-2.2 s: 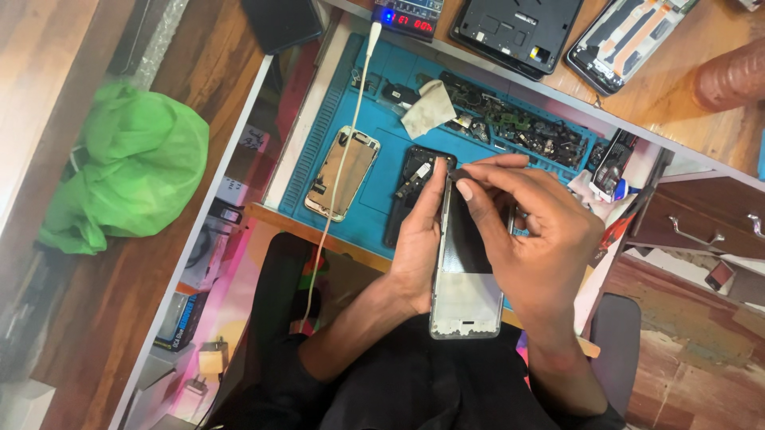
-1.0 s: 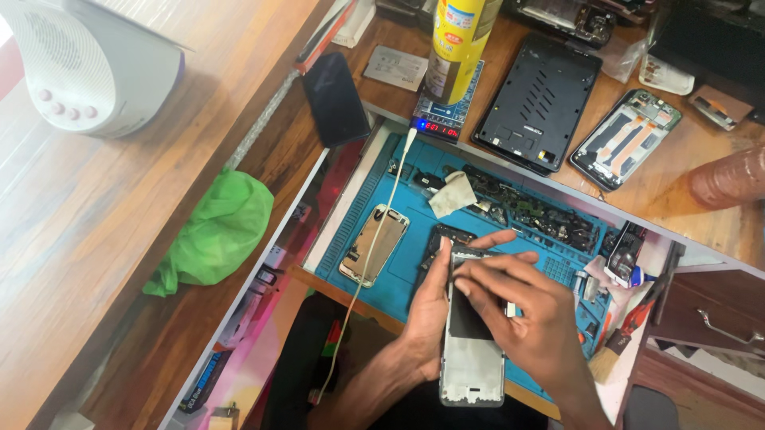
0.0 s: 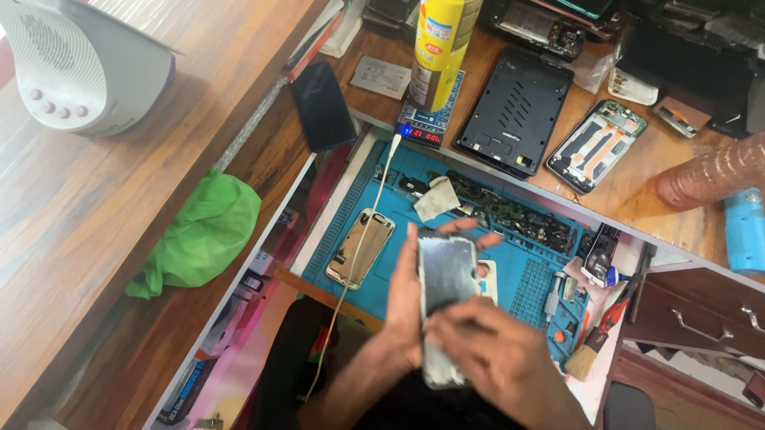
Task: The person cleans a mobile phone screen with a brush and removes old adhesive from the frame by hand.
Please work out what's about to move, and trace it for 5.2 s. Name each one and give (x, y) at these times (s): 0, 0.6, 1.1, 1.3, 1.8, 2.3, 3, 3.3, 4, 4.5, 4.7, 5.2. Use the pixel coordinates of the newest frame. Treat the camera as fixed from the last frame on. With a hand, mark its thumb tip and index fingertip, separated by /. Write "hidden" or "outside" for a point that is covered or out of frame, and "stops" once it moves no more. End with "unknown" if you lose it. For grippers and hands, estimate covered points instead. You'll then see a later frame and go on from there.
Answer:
phone frame with silver and black plate: (448, 308) (446, 307) (484, 325) (482, 322) (479, 317) (474, 320) (461, 294) (473, 309) (473, 314) (474, 318) (477, 319) (480, 312)
small black scraper blade: hidden hidden (490, 248) (475, 249) (469, 245) (467, 245) (465, 244) (463, 244) (462, 242) (462, 253) (462, 255) (460, 260)
left hand: (408, 225)/(469, 225) (409, 220)/(452, 237) (447, 224)/(531, 231) (446, 219)/(534, 223) (434, 220)/(518, 228) (429, 221)/(503, 236) (417, 205)/(478, 222) (432, 217)/(508, 228) (435, 222)/(504, 233) (440, 222)/(506, 228) (443, 219)/(506, 232) (447, 222)/(498, 240)
right hand: (434, 349)/(429, 327) (438, 390)/(422, 372) (491, 269)/(505, 241) (483, 263)/(492, 242) (476, 253)/(483, 236) (462, 274)/(464, 255) (464, 328)/(455, 307) (468, 253)/(483, 234) (466, 250)/(474, 231) (464, 262)/(468, 239) (467, 273)/(468, 252) (467, 302)/(468, 281)

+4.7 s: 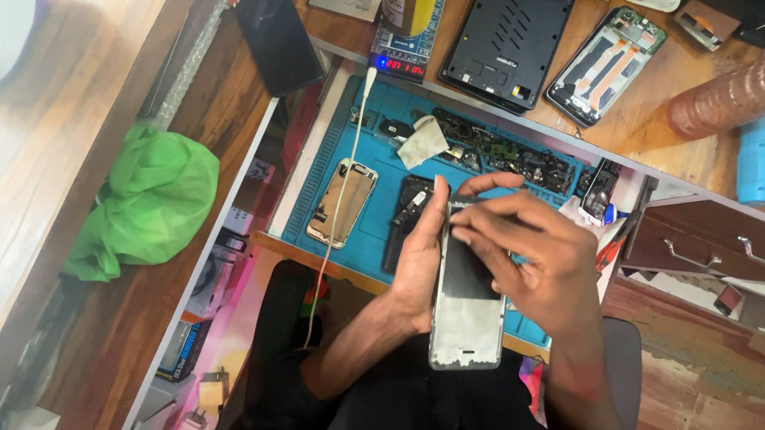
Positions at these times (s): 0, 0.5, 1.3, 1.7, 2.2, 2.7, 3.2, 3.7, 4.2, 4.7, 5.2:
phone frame with silver and black plate: (471, 284) (473, 272) (464, 267) (463, 271) (460, 265) (458, 250) (454, 252) (453, 236) (464, 243) (467, 257) (462, 253)
small black scraper blade: (452, 215) (451, 220) (449, 227) hidden hidden hidden hidden hidden (459, 209) (459, 177) hidden
left hand: (430, 172)/(504, 185) (435, 173)/(494, 191) (430, 162)/(467, 202) (429, 168)/(462, 211) (434, 163)/(462, 203) (427, 154)/(454, 196) (423, 154)/(453, 193) (415, 140)/(446, 171) (428, 150)/(484, 167) (437, 161)/(511, 172) (425, 157)/(497, 173)
right hand: (459, 234)/(460, 212) (459, 266)/(460, 243) (453, 234)/(460, 217) (448, 257)/(445, 240) (445, 275)/(437, 258) (445, 259)/(441, 241) (443, 275)/(435, 254) (439, 311)/(432, 290) (460, 220)/(469, 197) (463, 188)/(474, 167) (452, 223)/(450, 204)

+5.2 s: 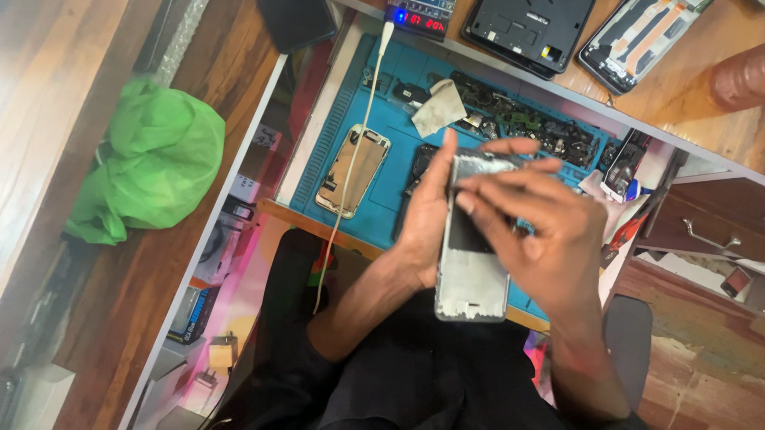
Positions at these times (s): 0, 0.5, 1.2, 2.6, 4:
left hand: (443, 131)/(522, 151) (444, 137)/(485, 170) (456, 146)/(518, 166) (470, 142)/(506, 180) (454, 132)/(503, 162)
right hand: (469, 205)/(469, 185) (468, 322)/(452, 304) (482, 183)/(497, 167) (474, 283)/(464, 266) (472, 288)/(455, 276)

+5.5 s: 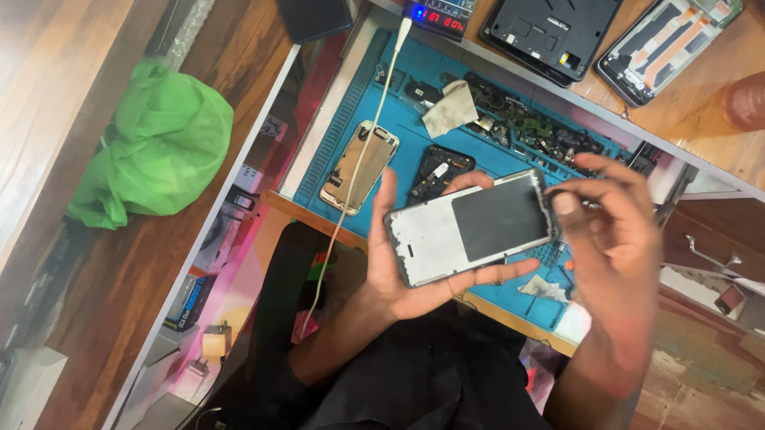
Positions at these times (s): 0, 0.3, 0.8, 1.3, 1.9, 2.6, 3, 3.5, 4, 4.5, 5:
phone frame with silver and black plate: (471, 228) (480, 222) (494, 227) (497, 231) (494, 240) (496, 239) (498, 241) (509, 244) (513, 243) (504, 240) (503, 241)
small black scraper blade: (555, 193) (514, 206) (442, 214) (433, 218) hidden hidden hidden (452, 222) hidden hidden hidden
left hand: (383, 164)/(478, 192) (421, 168)/(488, 194) (456, 180)/(500, 193) (462, 190)/(489, 206) (463, 196)/(483, 216) (466, 187)/(485, 214) (470, 195)/(502, 208) (477, 193)/(518, 204) (475, 196)/(513, 209) (467, 186)/(502, 210) (473, 191)/(498, 213)
right hand: (561, 202)/(559, 191) (527, 219)/(534, 200) (449, 228)/(456, 203) (440, 233)/(449, 207) (443, 240)/(446, 217) (445, 241)/(449, 221) (458, 256)/(451, 242) (462, 231)/(472, 207) (458, 231)/(461, 210) (454, 229)/(459, 207) (455, 242)/(454, 224)

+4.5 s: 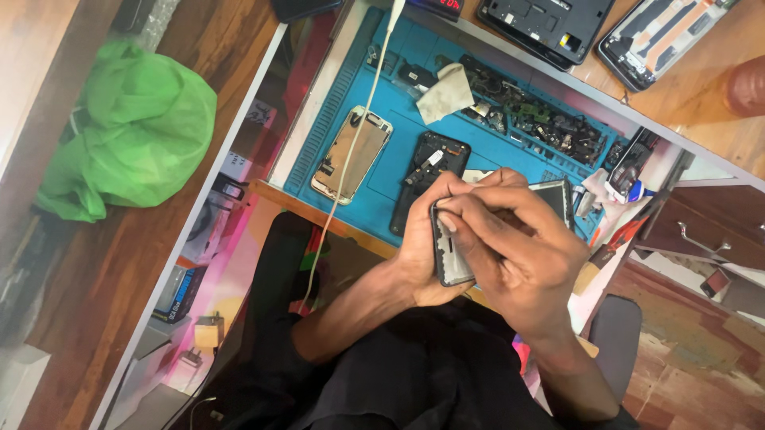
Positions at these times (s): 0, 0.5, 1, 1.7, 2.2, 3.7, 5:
phone frame with silver and black plate: (502, 232) (502, 233) (513, 238) (509, 234) (504, 235) (496, 234) (473, 226)
left hand: (464, 175)/(500, 201) (471, 180)/(497, 203) (483, 182)/(511, 200) (480, 180)/(511, 202) (479, 186)/(496, 209) (479, 174)/(497, 195) (401, 141)/(490, 143)
right hand: (451, 220)/(457, 198) (451, 234)/(451, 216) (463, 228)/(483, 202) (460, 220)/(477, 192) (447, 227)/(461, 201) (452, 252)/(435, 239) (549, 164)/(533, 169)

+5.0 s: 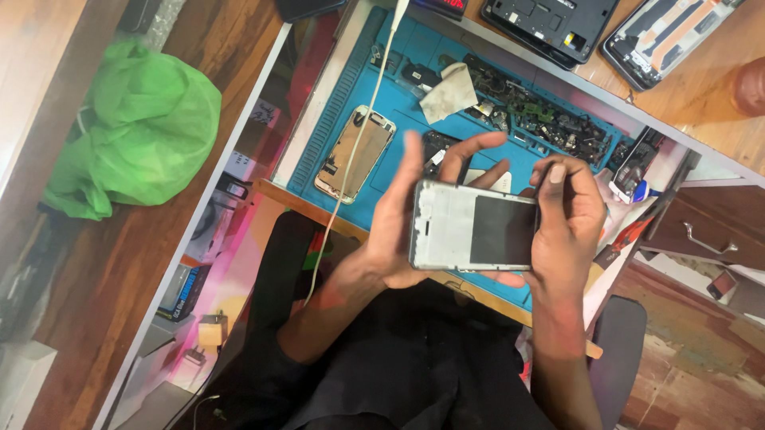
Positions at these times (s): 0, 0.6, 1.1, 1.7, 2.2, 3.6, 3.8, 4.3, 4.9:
phone frame with silver and black plate: (476, 228) (427, 194) (444, 198) (480, 226) (479, 218) (479, 223) (478, 226) (488, 229) (487, 231)
left hand: (405, 142)/(495, 145) (365, 206)/(415, 117) (365, 192)/(401, 121) (418, 227)/(457, 127) (436, 230)/(471, 141) (435, 234)/(471, 147) (433, 238)/(469, 150) (445, 237)/(486, 159) (441, 245)/(478, 163)
right hand: (553, 167)/(537, 172) (519, 195)/(502, 193) (568, 258)/(576, 248) (498, 175)/(522, 153) (485, 173)/(504, 157) (491, 172)/(506, 161) (492, 176)/(516, 160) (487, 192)/(513, 181) (487, 183)/(509, 170)

